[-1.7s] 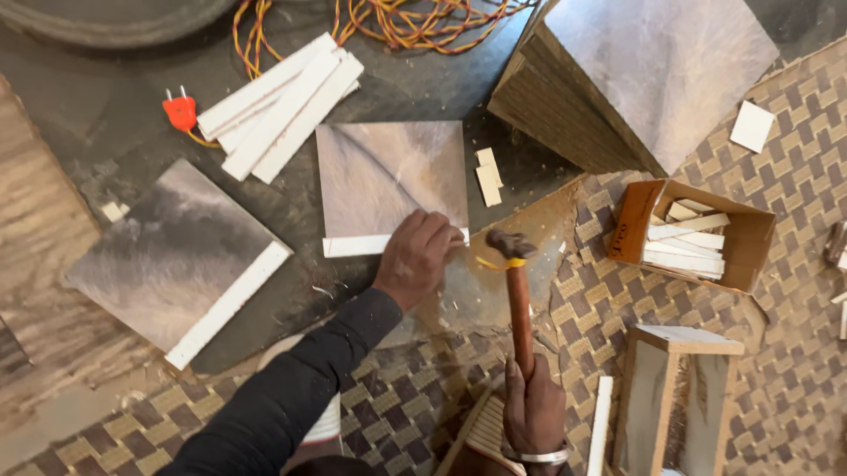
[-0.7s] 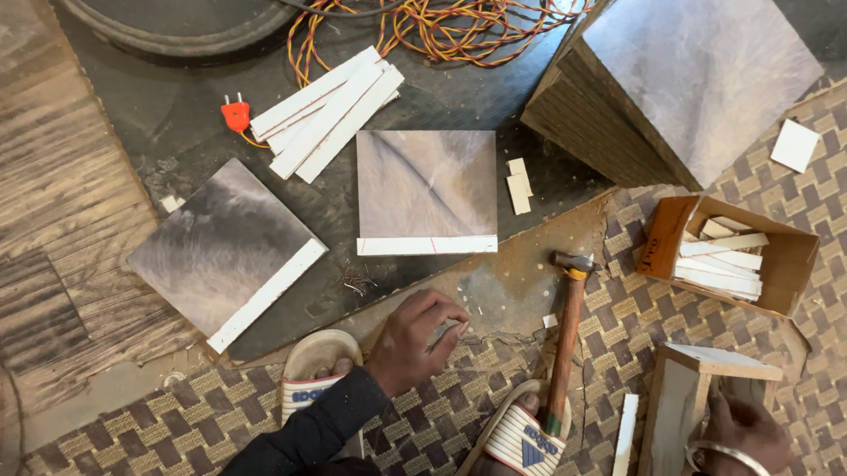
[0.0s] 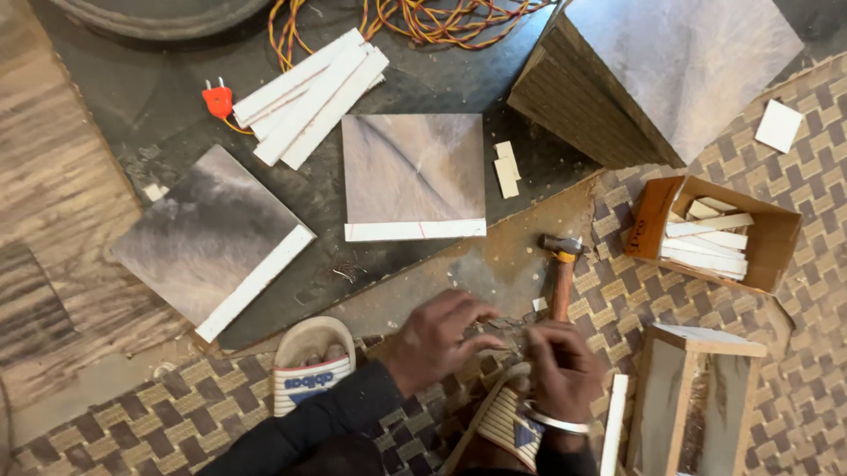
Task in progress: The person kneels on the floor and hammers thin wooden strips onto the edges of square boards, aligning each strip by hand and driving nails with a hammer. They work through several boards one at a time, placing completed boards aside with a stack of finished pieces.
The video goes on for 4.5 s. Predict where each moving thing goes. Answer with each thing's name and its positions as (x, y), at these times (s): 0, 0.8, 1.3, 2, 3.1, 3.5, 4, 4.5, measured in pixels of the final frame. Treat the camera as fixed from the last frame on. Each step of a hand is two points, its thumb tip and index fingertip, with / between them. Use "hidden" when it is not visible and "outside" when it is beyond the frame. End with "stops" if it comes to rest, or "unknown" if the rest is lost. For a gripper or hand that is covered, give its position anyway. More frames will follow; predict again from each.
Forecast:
wooden-handled hammer: (561, 297) (561, 297) (560, 304) (551, 313) (483, 274) (533, 311) (562, 333) (562, 333)
white wooden strip with red marks: (414, 230) (414, 230) (414, 230) (382, 230) (379, 229) (380, 229) (415, 228) (415, 228)
left hand: (497, 344)/(492, 314) (482, 344)/(490, 311) (430, 287)/(430, 284) (453, 235)/(451, 229) (455, 228)/(447, 228) (457, 235)/(451, 220) (440, 286)/(439, 263) (446, 312)/(446, 300)
right hand: (537, 339)/(536, 336) (501, 327)/(492, 327) (544, 330)/(564, 321) (546, 344)/(537, 338) (497, 341)/(503, 339) (537, 367)/(530, 377) (692, 378)/(698, 371) (674, 369)/(680, 359)

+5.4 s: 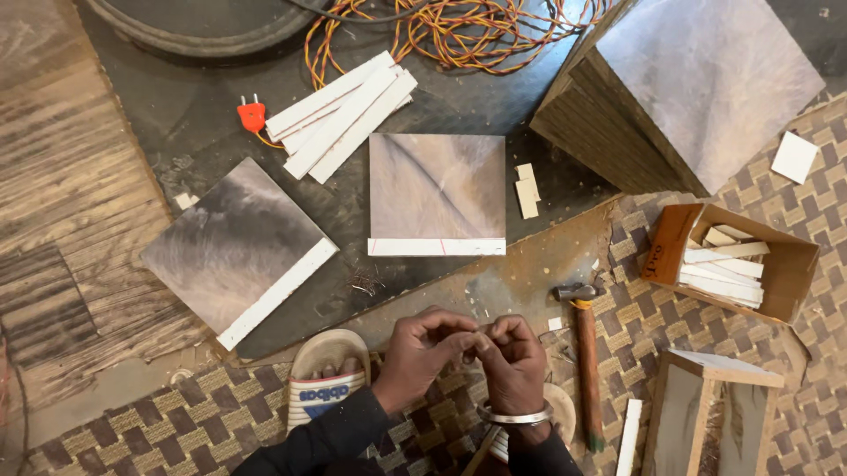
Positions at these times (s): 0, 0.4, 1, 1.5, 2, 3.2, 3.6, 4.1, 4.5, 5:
wooden-handled hammer: (588, 362) (588, 362) (588, 362) (588, 362) (583, 334) (429, 287) (461, 303) (519, 355) stops
white wooden strip with red marks: (437, 246) (437, 246) (446, 237) (445, 231) (449, 230) (448, 227) (447, 227) (452, 230) (463, 228) (463, 228)
left hand: (469, 338)/(474, 333) (424, 305)/(428, 304) (406, 291)/(406, 291) (395, 248)/(397, 240) (408, 235)/(404, 234) (406, 233)/(404, 232) (408, 235)/(404, 234) (409, 247)/(401, 225) (423, 249)/(405, 221) (428, 293)/(413, 270)
right hand: (482, 337)/(490, 332) (490, 272)/(510, 235) (504, 248)/(507, 226) (567, 307)/(615, 284) (584, 389)/(584, 385) (481, 342)/(482, 343) (507, 357)/(506, 363) (689, 399)/(706, 400) (686, 400)/(696, 394) (732, 385)/(729, 378)

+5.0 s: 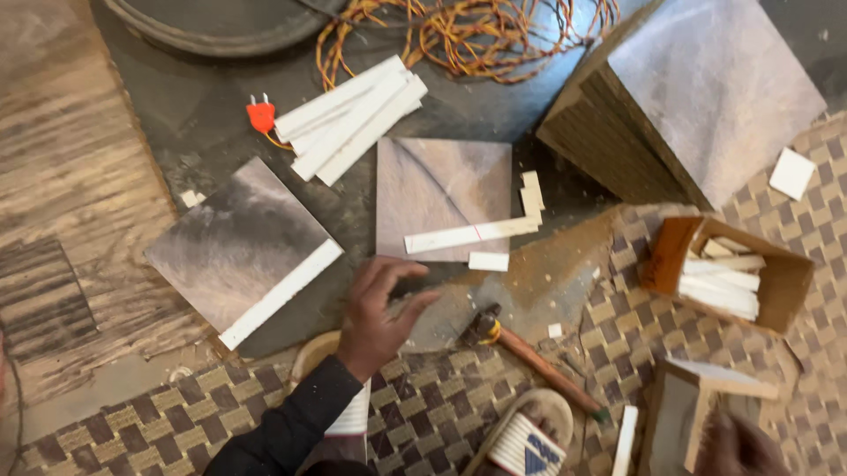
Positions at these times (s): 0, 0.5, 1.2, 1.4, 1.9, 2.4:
wooden-handled hammer: (533, 360) (533, 360) (517, 354) (517, 354) (505, 368) (487, 382)
left hand: (434, 299)/(420, 276) (471, 348)/(478, 336) (418, 297)/(417, 275) (418, 301)/(426, 281) (410, 299)/(415, 280) (404, 277)/(409, 268)
right hand: (728, 396)/(725, 389) (487, 344)/(474, 337) (527, 376)/(543, 347) (529, 375)/(543, 352) (513, 393)/(521, 384) (486, 414)/(483, 390)

